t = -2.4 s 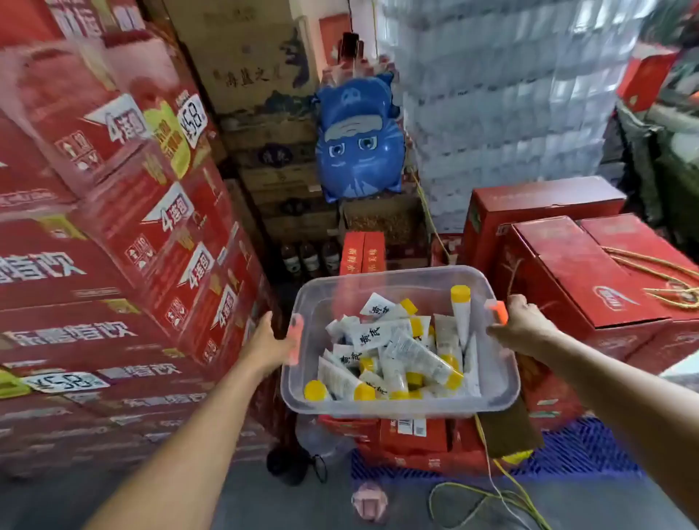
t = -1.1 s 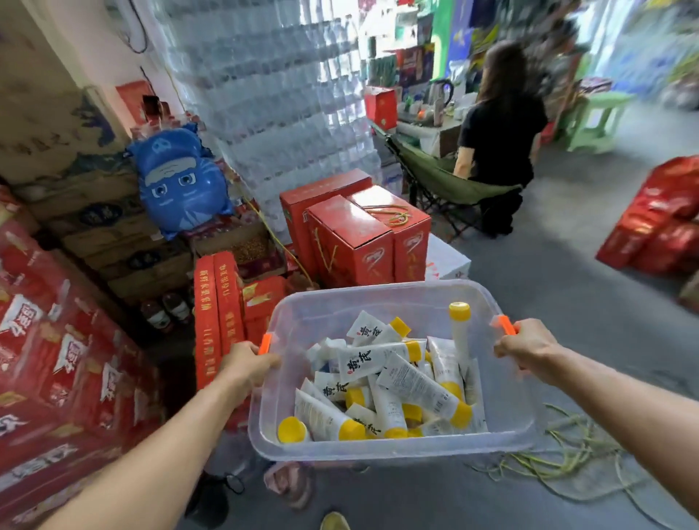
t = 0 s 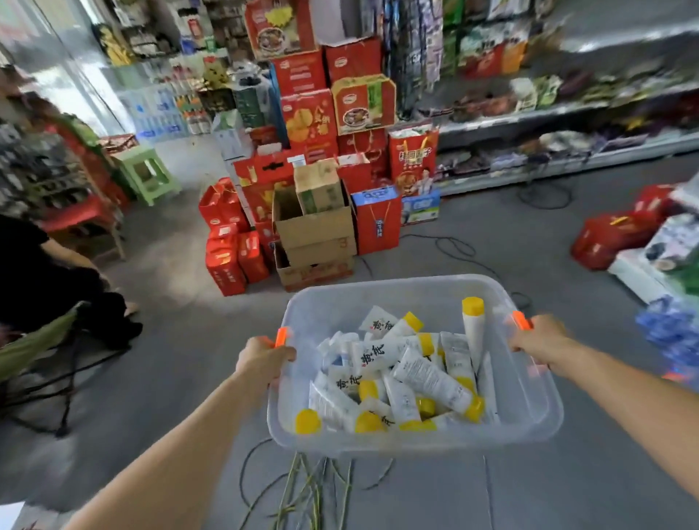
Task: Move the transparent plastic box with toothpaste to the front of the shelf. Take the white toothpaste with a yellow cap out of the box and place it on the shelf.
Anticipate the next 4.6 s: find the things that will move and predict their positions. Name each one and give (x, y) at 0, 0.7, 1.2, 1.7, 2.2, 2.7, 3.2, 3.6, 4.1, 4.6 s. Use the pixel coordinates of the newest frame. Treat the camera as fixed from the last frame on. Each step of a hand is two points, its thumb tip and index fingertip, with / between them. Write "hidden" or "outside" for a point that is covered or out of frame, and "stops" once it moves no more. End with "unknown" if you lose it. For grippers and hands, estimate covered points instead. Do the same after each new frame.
transparent plastic box with orange latches: (413, 366) (459, 186) (475, 135) (537, 118) (576, 101) (574, 117) (570, 127) stops
white toothpaste tube with yellow cap: (437, 384) (437, 384) (437, 384) (437, 384) (437, 384) (437, 384) (437, 384) (437, 384) (585, 106) (610, 63)
white toothpaste tube with yellow cap: (388, 351) (388, 351) (388, 351) (388, 351) (388, 351) (388, 351) (388, 351) (388, 351) (571, 109) (588, 72)
left hand: (293, 354)/(286, 355) (394, 161)/(388, 160) (432, 103)/(426, 104) (497, 91)/(489, 96) (538, 85)/(534, 86) (546, 104)/(542, 105) (547, 110)/(548, 109) (571, 106)/(566, 103) (567, 113)/(561, 113) (583, 72)/(580, 73)
right hand: (518, 346)/(527, 343) (523, 159)/(530, 154) (526, 116)/(528, 120) (588, 92)/(590, 92) (621, 74)/(623, 72) (613, 90)/(614, 89) (605, 103)/(605, 103) (597, 101)/(592, 96) (588, 115)/(587, 112) (608, 70)/(606, 75)

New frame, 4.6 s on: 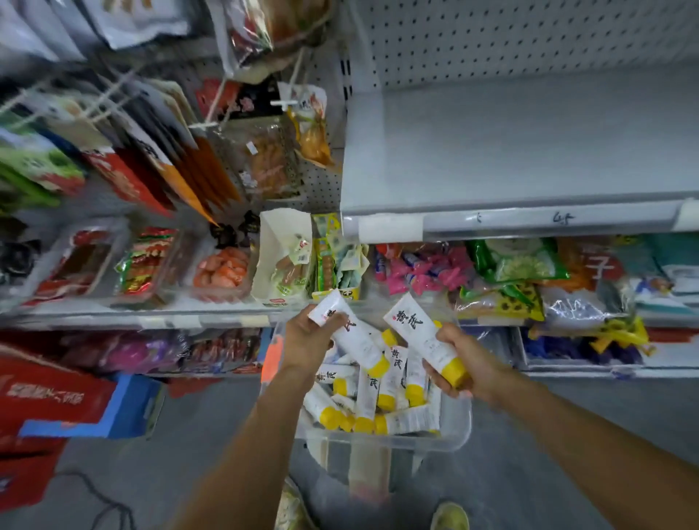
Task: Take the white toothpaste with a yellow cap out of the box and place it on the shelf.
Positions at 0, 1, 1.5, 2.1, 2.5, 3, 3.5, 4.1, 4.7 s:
white toothpaste tube with yellow cap: (424, 339) outside outside outside outside stops
white toothpaste tube with yellow cap: (349, 333) (271, 46) outside outside outside outside stops
white toothpaste tube with yellow cap: hidden hidden hidden hidden hidden hidden hidden (349, 340) (359, 353)
white toothpaste tube with yellow cap: (321, 405) (321, 405) (321, 405) (321, 405) (321, 405) (321, 405) (321, 405) (321, 405) (332, 414)
left hand: (344, 316)/(337, 315) outside outside outside outside outside outside (314, 350)/(309, 353) (326, 396)/(302, 368)
right hand: (435, 336)/(421, 355) outside outside outside outside outside outside (375, 340)/(373, 331) (395, 368)/(389, 358)

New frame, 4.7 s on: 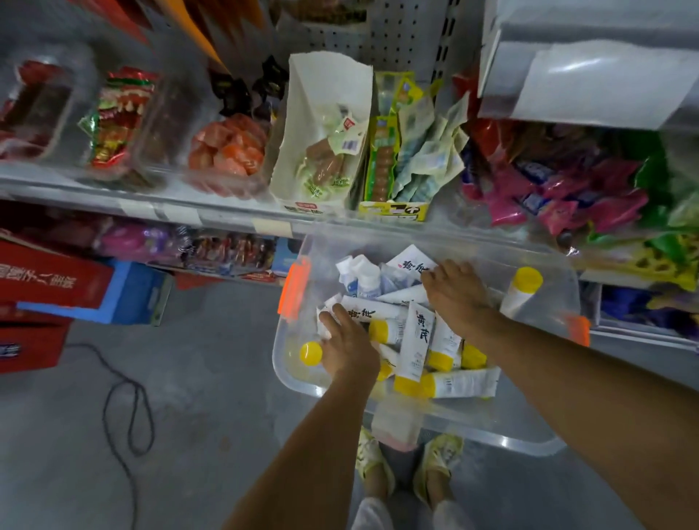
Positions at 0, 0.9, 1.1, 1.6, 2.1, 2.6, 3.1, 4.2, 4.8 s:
white toothpaste tube with yellow cap: (410, 295) (387, 115) hidden hidden hidden hidden hidden hidden hidden
white toothpaste tube with yellow cap: (352, 341) (195, 83) hidden hidden hidden hidden hidden hidden hidden
left hand: (363, 344)/(335, 304) (331, 99)/(270, 66) unknown
right hand: (456, 321)/(450, 308) (386, 209)/(397, 198) unknown

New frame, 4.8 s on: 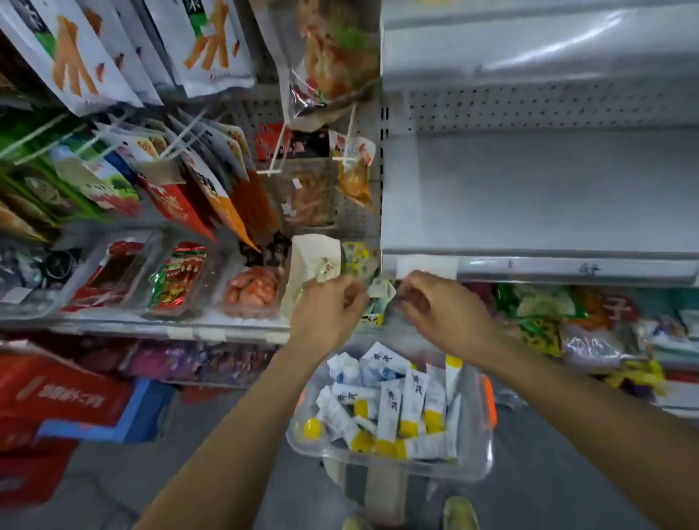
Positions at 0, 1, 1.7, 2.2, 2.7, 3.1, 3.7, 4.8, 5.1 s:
white toothpaste tube with yellow cap: (388, 417) (387, 420) (415, 340) (478, 177) outside outside outside hidden hidden
white toothpaste tube with yellow cap: (342, 419) (344, 423) (360, 342) (385, 193) outside outside outside outside outside
left hand: (364, 292)/(365, 291) (357, 408)/(334, 424) (366, 354)/(362, 332) (396, 214)/(388, 170) outside outside outside outside (561, 13)/outside
right hand: (405, 301)/(400, 294) (369, 422)/(400, 415) (418, 341)/(415, 346) (462, 228)/(460, 184) outside outside outside outside outside

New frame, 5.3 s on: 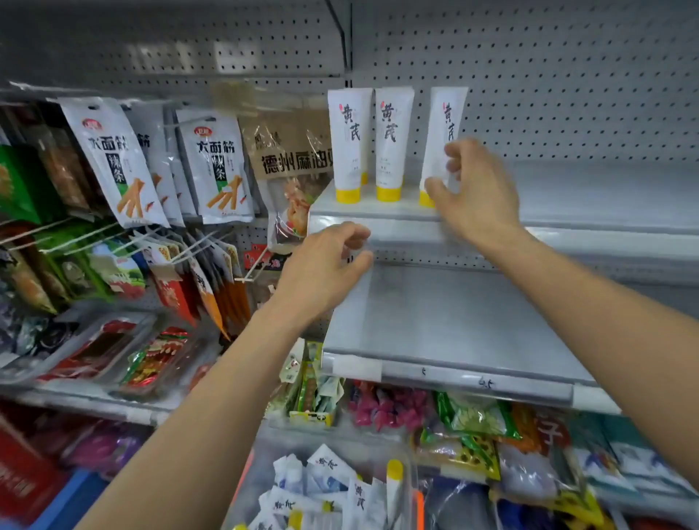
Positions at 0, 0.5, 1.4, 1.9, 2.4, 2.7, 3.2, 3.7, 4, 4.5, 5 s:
white toothpaste tube with yellow cap: hidden (358, 514) (353, 523) (339, 480) (322, 409) (343, 359) (556, 174) (551, 141) (526, 141) (543, 126) (543, 126)
white toothpaste tube with yellow cap: outside outside (321, 529) (295, 494) (297, 396) (319, 338) (411, 225) (428, 177) (436, 171) (433, 175) (477, 154)
left hand: (370, 250)/(370, 230) (313, 458)/(314, 453) outside/(315, 514) (289, 487)/(305, 505) (289, 401)/(312, 395) (315, 344)/(339, 338) (394, 228)/(417, 221) (437, 190)/(418, 175) (447, 184)/(422, 165) (444, 190)/(442, 173) (466, 184)/(460, 164)
right hand: (431, 179)/(449, 155) (360, 468)/(360, 464) outside/(360, 496) (343, 497)/(338, 496) (333, 420)/(329, 393) (340, 386)/(348, 351) (501, 174)/(515, 185) (499, 166)/(509, 152) (482, 169)/(494, 155) (507, 163)/(515, 148) (465, 204)/(469, 186)

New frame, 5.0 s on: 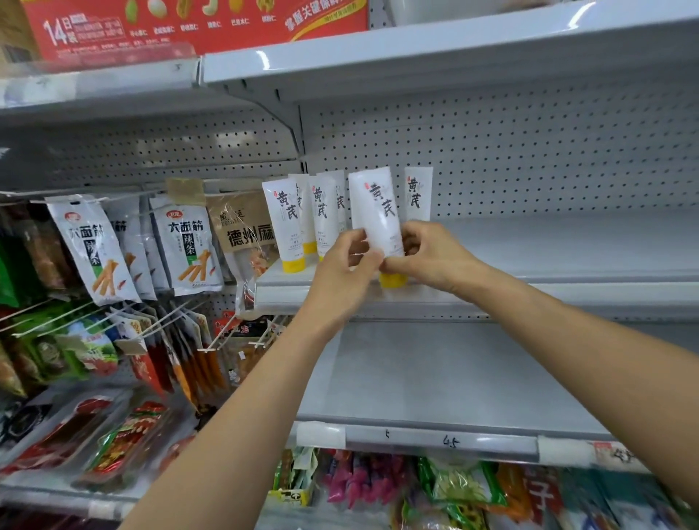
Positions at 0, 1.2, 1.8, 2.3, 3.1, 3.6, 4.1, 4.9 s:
white toothpaste tube with yellow cap: (379, 225) (412, 217) stops
white toothpaste tube with yellow cap: outside outside outside outside (323, 512) (362, 384) (484, 228) (458, 212)
white toothpaste tube with yellow cap: hidden outside outside outside outside (324, 418) (394, 284) (399, 246)
left hand: (376, 250)/(373, 232) (335, 359)/(337, 345) outside outside (254, 528)/outside (338, 445)/(326, 409) (425, 314)/(385, 273) (430, 268)/(389, 235)
right hand: (380, 266)/(384, 249) (354, 335)/(350, 324) outside outside outside/(322, 526) (358, 420)/(363, 412) (470, 261)/(468, 246) (451, 236)/(459, 222)

